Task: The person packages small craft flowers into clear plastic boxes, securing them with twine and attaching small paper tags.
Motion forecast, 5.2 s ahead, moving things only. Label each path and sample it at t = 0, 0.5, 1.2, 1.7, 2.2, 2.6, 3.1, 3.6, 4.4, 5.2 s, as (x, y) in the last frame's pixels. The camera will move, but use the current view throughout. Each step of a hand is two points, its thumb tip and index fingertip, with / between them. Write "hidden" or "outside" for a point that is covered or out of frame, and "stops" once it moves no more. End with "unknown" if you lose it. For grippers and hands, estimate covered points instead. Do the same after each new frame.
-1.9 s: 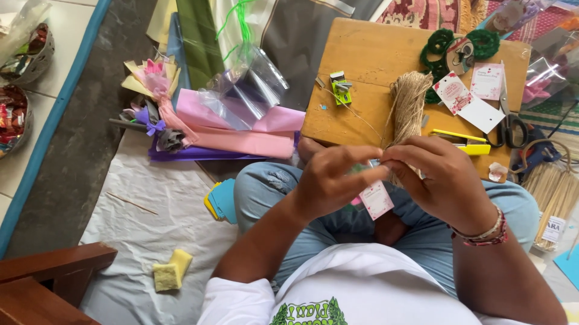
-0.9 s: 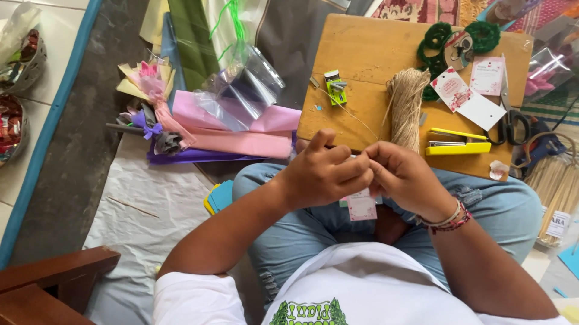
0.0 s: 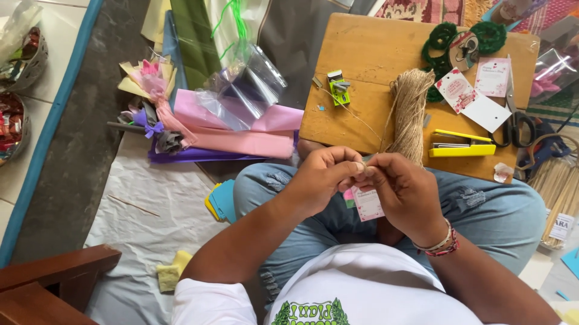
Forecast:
clear plastic box with pink flower: (350, 194) (352, 192) (354, 189) (343, 193) (354, 185) (351, 185) (354, 185) (352, 185) (360, 177) (357, 189)
white and pink paper tag on twine: (369, 203) (347, 210) (347, 201) (355, 196) (365, 185) (363, 186) (365, 184) (368, 186) (376, 188) (373, 189)
right hand: (368, 169)/(362, 168) (364, 168)/(356, 171) (360, 167)/(358, 167) (356, 168)/(360, 167) (365, 162)/(361, 160) (361, 166)/(360, 162) (365, 160)/(360, 155) (366, 171)/(363, 161) (373, 168)/(368, 164) (371, 168)/(373, 160)

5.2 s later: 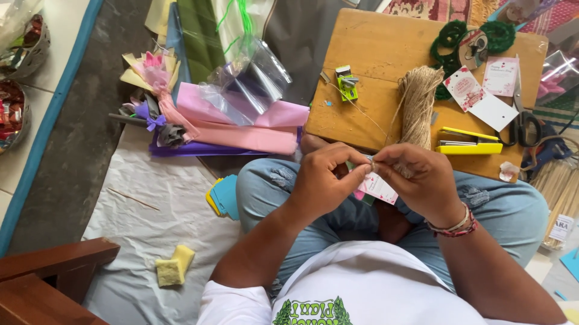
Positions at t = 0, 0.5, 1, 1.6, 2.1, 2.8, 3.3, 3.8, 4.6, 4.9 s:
clear plastic box with pink flower: (363, 187) (363, 185) (362, 188) (360, 183) (353, 175) (343, 164) (340, 161) (341, 161) (354, 172) (417, 114)
white and pink paper tag on twine: (379, 187) (382, 191) (381, 193) (382, 191) (378, 168) (412, 171) (409, 190) (391, 187) (355, 208) (392, 138)
left hand: (365, 167)/(368, 162) (358, 158)/(363, 162) (357, 157)/(360, 163) (363, 227)/(377, 144) (359, 199)/(364, 138) (337, 184)/(338, 121) (334, 181)/(332, 116) (327, 179)/(324, 112) (312, 176)/(342, 81) (335, 121)/(370, 57)
right hand: (378, 166)/(379, 158) (370, 173)/(368, 155) (368, 181)/(364, 164) (376, 179)/(374, 166) (398, 165)/(398, 140) (432, 175)/(423, 151) (427, 202)/(416, 168) (406, 201)/(397, 174) (385, 233)/(379, 146) (416, 187)/(441, 113)

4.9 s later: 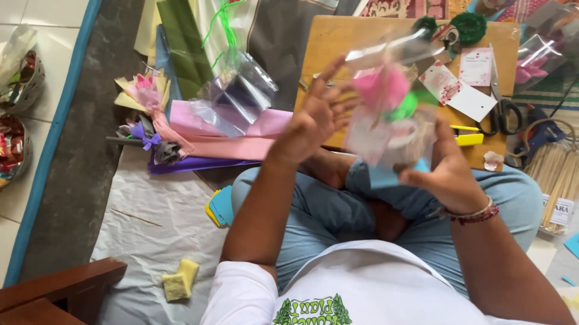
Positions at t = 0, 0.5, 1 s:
clear plastic box with pink flower: (391, 110) (444, 86) (512, 102)
white and pink paper tag on twine: (369, 135) (409, 102) (485, 115)
left hand: (304, 125)/(340, 58) (431, 123)/(405, 62) (497, 148)/(490, 68)
right hand: (395, 183)/(415, 107) (430, 156)/(474, 93) (488, 168)/(510, 103)

